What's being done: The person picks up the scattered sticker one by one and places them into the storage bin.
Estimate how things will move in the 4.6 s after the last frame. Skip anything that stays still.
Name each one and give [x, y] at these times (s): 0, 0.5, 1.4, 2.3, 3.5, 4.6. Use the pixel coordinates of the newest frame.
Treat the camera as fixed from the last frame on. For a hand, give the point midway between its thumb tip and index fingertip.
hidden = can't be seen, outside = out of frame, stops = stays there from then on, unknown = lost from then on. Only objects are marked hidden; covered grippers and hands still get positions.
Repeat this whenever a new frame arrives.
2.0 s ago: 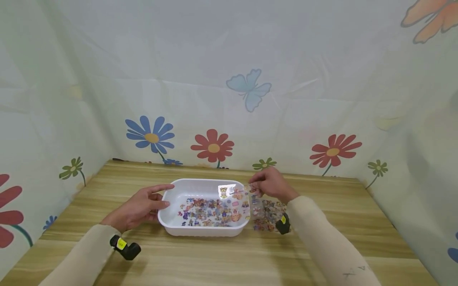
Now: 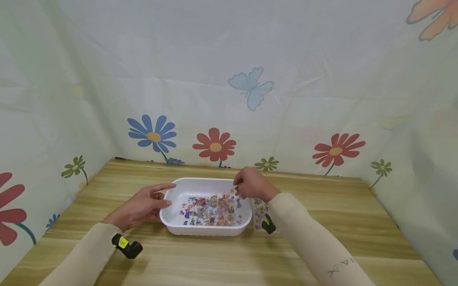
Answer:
clear cartoon sticker sheet: [224, 208] [220, 209] [217, 209] [211, 211] stops
right hand: [232, 186] [235, 192] [234, 192] [232, 193] [235, 186] [256, 189]

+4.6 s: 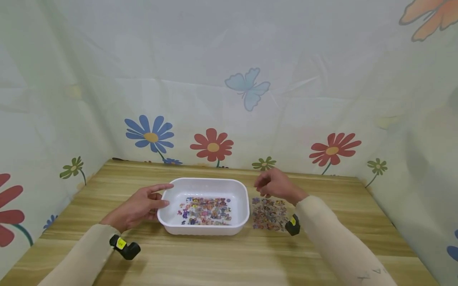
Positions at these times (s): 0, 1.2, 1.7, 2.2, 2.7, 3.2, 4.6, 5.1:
right hand: [253, 189] [273, 199] [273, 201] [274, 200] [274, 197] [275, 196] [274, 192] [275, 191]

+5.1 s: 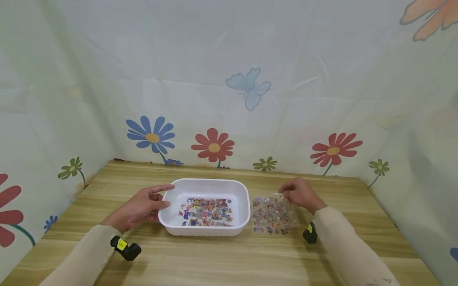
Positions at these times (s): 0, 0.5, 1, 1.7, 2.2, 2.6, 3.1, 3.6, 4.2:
clear cartoon sticker sheet: [275, 211] [275, 210] [276, 209] [277, 207] [277, 203] [275, 203] [270, 202] [265, 201] [258, 201]
right hand: [276, 191] [277, 190] [277, 188] [277, 185] [276, 182] [274, 182] [270, 180] [264, 180] [258, 179]

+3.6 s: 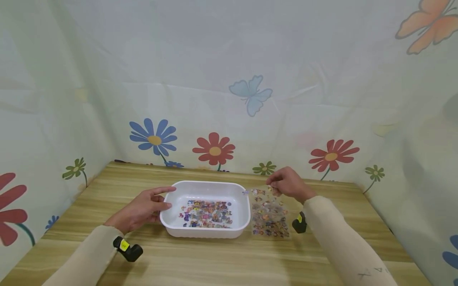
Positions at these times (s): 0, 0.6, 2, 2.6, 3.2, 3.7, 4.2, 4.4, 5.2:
clear cartoon sticker sheet: [264, 204] [257, 204] [233, 205] [222, 208] [213, 212] stops
right hand: [264, 183] [258, 183] [239, 184] [227, 187] [220, 192] [219, 193] [222, 193] [224, 192] [230, 190]

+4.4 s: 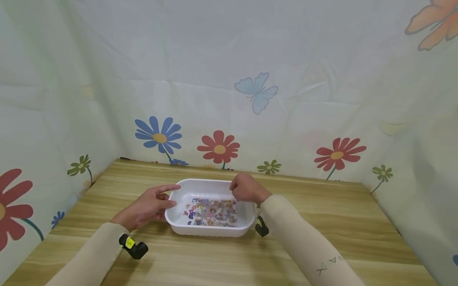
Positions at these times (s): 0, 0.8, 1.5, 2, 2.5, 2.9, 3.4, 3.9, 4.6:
right hand: [228, 191] [234, 188] [248, 187] [258, 192] [267, 194] [276, 199] [282, 206] [284, 205] [281, 201]

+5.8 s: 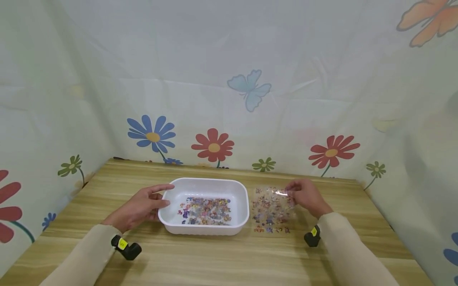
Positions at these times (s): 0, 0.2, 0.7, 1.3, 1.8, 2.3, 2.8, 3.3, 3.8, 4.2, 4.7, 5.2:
clear cartoon sticker sheet: [273, 204] [273, 202] [267, 200] [253, 201] [242, 202] [232, 203] [223, 204] [219, 207] [216, 208] [212, 209] stops
right hand: [281, 191] [281, 189] [273, 187] [259, 187] [250, 187] [241, 187] [234, 186] [230, 189] [229, 189] [227, 189] [227, 189] [233, 188]

